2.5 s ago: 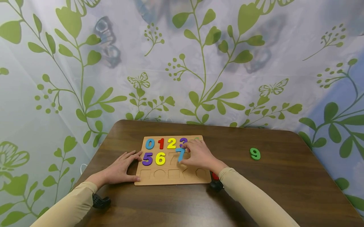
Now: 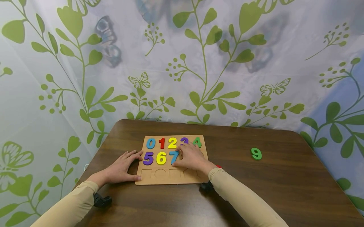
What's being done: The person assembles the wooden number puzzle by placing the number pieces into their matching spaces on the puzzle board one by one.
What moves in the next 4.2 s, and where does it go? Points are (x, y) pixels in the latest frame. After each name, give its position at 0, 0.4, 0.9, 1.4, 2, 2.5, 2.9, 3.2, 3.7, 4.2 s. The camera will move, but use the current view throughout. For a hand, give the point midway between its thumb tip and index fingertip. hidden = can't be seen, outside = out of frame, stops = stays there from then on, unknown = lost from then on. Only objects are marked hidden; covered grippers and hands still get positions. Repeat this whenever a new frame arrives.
right hand: (176, 159) (181, 149) (196, 147) (211, 155) (220, 167) (220, 173) stops

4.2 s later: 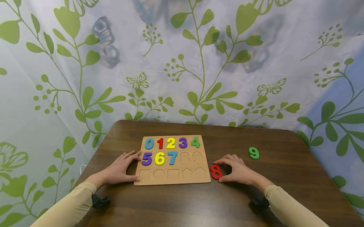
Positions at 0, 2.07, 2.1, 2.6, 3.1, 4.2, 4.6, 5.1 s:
red number 8 piece: (216, 172) (214, 168) (214, 168) (203, 162) (196, 159) (186, 158) stops
right hand: (219, 172) (217, 170) (216, 169) (206, 164) (199, 160) (188, 159) stops

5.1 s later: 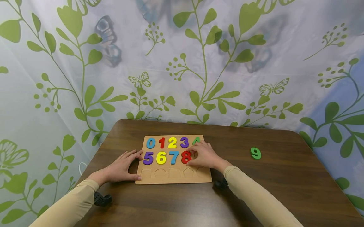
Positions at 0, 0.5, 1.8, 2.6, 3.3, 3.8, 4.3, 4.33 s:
right hand: (188, 159) (188, 159) (199, 153) (227, 148) (250, 151) (259, 151) (261, 155) (261, 155)

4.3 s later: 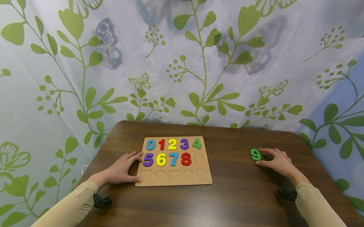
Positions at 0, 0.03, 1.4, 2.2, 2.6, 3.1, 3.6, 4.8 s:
green number 9 piece: (256, 154) (256, 154) (256, 155) (256, 155) (256, 155) (252, 153) (237, 152) (211, 155)
right hand: (261, 156) (261, 156) (259, 155) (259, 155) (259, 156) (255, 154) (240, 153) (213, 158)

